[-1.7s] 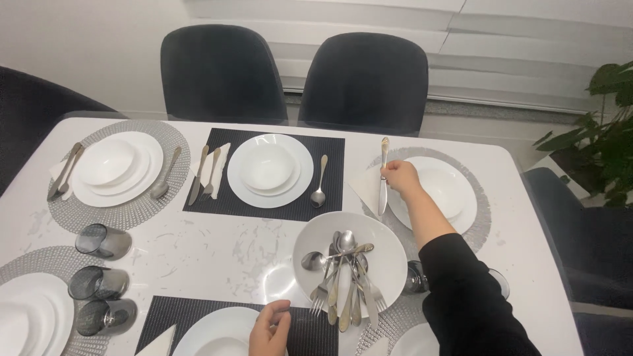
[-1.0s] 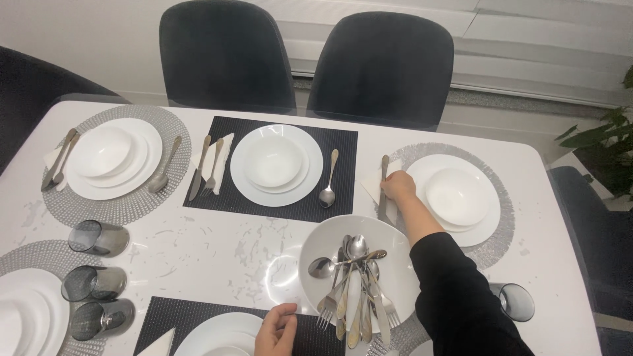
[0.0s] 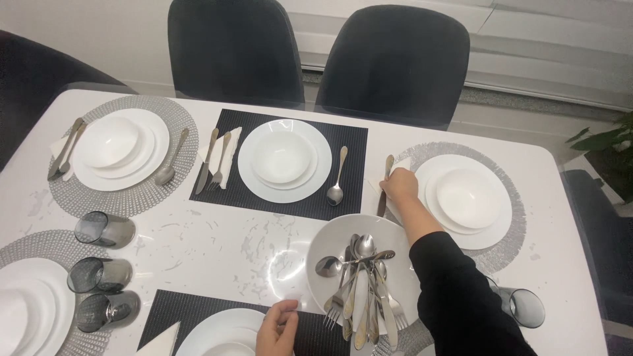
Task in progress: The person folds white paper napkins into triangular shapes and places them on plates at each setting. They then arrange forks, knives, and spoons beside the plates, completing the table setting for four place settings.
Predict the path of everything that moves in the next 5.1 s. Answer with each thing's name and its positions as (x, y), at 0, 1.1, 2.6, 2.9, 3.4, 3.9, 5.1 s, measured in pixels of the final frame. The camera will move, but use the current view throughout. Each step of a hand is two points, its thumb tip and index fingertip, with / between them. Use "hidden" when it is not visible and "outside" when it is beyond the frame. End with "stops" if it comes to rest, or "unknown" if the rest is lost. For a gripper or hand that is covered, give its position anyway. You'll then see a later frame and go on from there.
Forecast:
silver fork: (340, 293) (340, 293) (341, 297) (338, 296) (338, 347) outside (442, 189)
left hand: (294, 314)/(298, 305) (286, 343)/(294, 328) outside outside outside outside (291, 319)/(304, 315)
right hand: (384, 182)/(390, 186) (399, 237)/(397, 234) (334, 277)/(347, 271) (330, 291)/(339, 279) (326, 339)/(342, 355) outside (439, 191)/(438, 195)

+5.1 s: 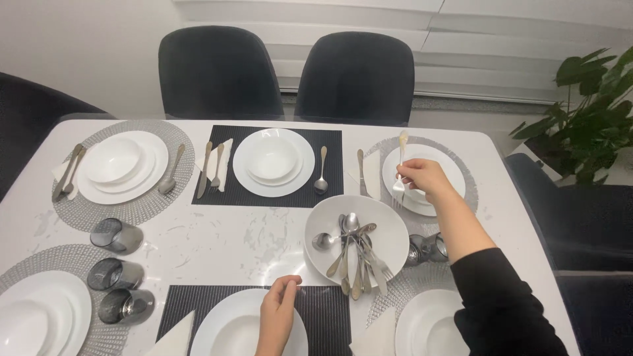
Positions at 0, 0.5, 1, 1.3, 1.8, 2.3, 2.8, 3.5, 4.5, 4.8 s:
silver fork: (401, 166) (375, 175) (369, 180) stops
silver spoon: (344, 235) (344, 235) (344, 235) (344, 235) (344, 235) (344, 235) (344, 235) (338, 238) outside outside
left hand: (292, 284)/(302, 281) (290, 279)/(301, 280) (290, 279)/(298, 279) (288, 278)/(297, 278) (277, 287)/(285, 282) (270, 322)/(268, 296) outside/(263, 339) outside/(267, 344) outside outside
right hand: (399, 168)/(398, 172) (377, 178)/(375, 180) (375, 179)/(374, 181) (376, 178)/(376, 178) (384, 195)/(385, 191) (381, 260)/(382, 247) (337, 258)/(334, 251) (346, 245)/(335, 246) outside outside

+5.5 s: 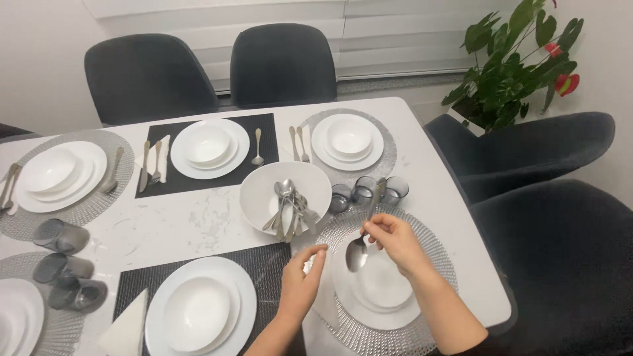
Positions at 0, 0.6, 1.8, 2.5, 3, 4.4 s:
silver spoon: (367, 226) (420, 135) (392, 143) stops
left hand: (321, 254)/(328, 249) (329, 226)/(325, 218) (317, 214)/(316, 209) (310, 220)/(307, 215) (303, 221)/(299, 212) (256, 273)/(245, 249)
right hand: (366, 225)/(366, 228) (418, 135)/(418, 138) (393, 143)/(395, 146) (392, 142)/(397, 145) (399, 141)/(398, 141) (332, 248)/(336, 225)

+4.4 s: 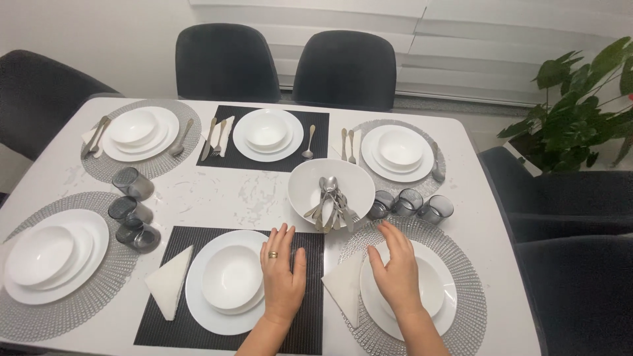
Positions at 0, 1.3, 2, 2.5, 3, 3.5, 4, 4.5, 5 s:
silver table knife: (342, 211) (344, 210) (358, 230) (343, 269) (273, 233) (258, 238) (239, 263) (184, 270) (70, 272)
left hand: (300, 252)/(293, 228) (252, 261)/(250, 240) (276, 257)/(282, 245) (304, 269)/(306, 274) (257, 250)/(258, 265) (243, 266)/(248, 269) (236, 291)/(237, 295) (188, 296)/(192, 291) (68, 290)/(70, 296)
right hand: (371, 247)/(378, 227) (341, 206)/(349, 209) (347, 224)/(352, 234) (323, 268)/(326, 274) (268, 247)/(266, 241) (249, 249)/(256, 262) (230, 275)/(236, 286) (173, 279)/(179, 283) (61, 281)/(67, 286)

